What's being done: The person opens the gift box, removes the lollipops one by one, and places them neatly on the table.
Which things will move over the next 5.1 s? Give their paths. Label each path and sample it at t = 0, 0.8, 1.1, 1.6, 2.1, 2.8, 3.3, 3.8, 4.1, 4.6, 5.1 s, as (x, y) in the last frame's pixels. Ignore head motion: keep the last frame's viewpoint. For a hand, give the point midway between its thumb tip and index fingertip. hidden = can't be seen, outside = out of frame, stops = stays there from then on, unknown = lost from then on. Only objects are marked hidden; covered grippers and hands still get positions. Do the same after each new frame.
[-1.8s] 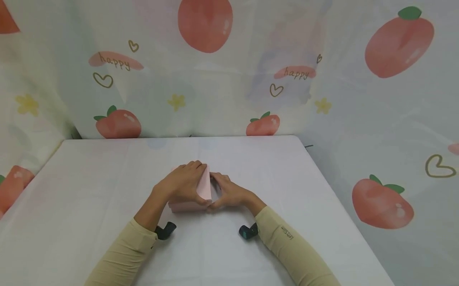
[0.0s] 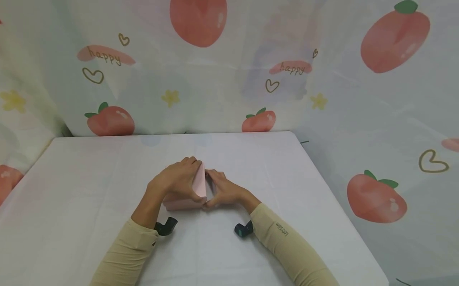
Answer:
pink gift box lid: (187, 182) (187, 181) (187, 181) (187, 182) (186, 182) (188, 182) (187, 181) (186, 177) (187, 170) (185, 169) (171, 164)
left hand: (212, 180) (212, 180) (211, 179) (207, 180) (206, 181) (208, 181) (207, 180) (205, 173) (206, 164) (206, 168) (190, 167)

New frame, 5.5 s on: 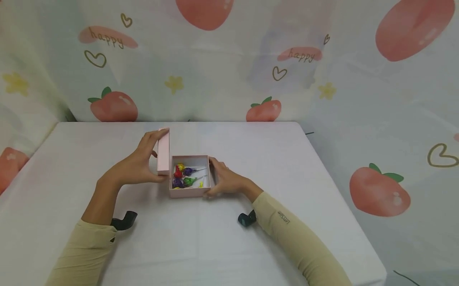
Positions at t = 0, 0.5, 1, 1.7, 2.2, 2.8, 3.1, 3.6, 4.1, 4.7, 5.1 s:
pink gift box lid: (163, 154) (148, 165) (137, 170) (139, 179) stops
left hand: (178, 155) (156, 160) (137, 166) (138, 175) (170, 167) (188, 168) stops
right hand: (213, 175) (214, 174) (214, 174) (214, 174) (214, 173) (214, 173) (214, 173) (217, 170) (210, 161) (200, 170) (198, 174)

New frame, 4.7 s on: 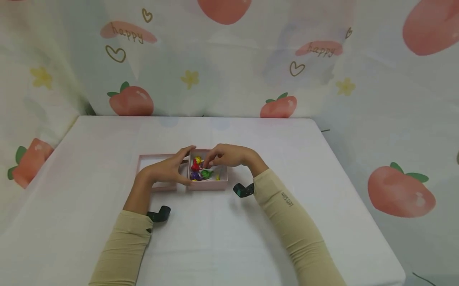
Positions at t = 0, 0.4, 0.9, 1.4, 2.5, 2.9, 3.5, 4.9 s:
purple lollipop: (205, 164) (205, 164) (205, 164) (205, 164) (205, 164) (202, 168) (203, 167) (225, 145)
right hand: (215, 166) (212, 169) (210, 173) (210, 168) (216, 165) (215, 172) (215, 174) (235, 157)

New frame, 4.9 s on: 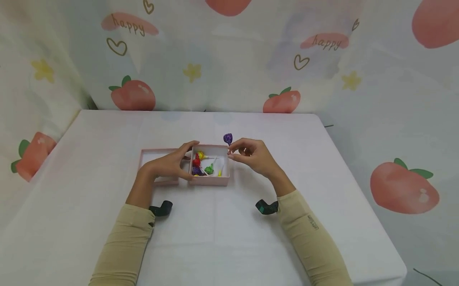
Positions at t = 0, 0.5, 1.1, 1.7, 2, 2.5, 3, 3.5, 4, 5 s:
purple lollipop: (228, 141) (238, 144) (252, 147) (252, 149) (250, 151) (249, 156) (248, 157) (249, 156) (248, 156) hidden
right hand: (238, 153) (247, 157) (259, 157) (259, 157) (257, 158) (256, 164) (256, 165) (256, 166) (255, 165) (225, 154)

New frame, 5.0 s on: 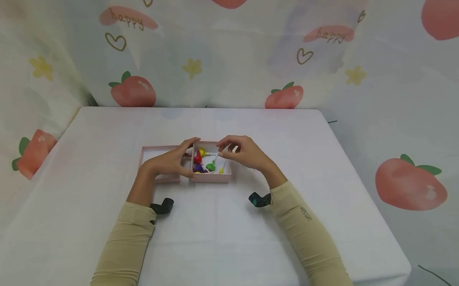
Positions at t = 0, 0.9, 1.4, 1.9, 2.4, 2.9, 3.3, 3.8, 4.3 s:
red lollipop: (198, 160) (198, 160) (198, 160) (198, 158) (198, 156) (199, 157) (199, 153) (207, 149) (219, 147)
right hand: (227, 151) (208, 155) (206, 157) (204, 158) (204, 157) (204, 158) (205, 155) (212, 150) (225, 146)

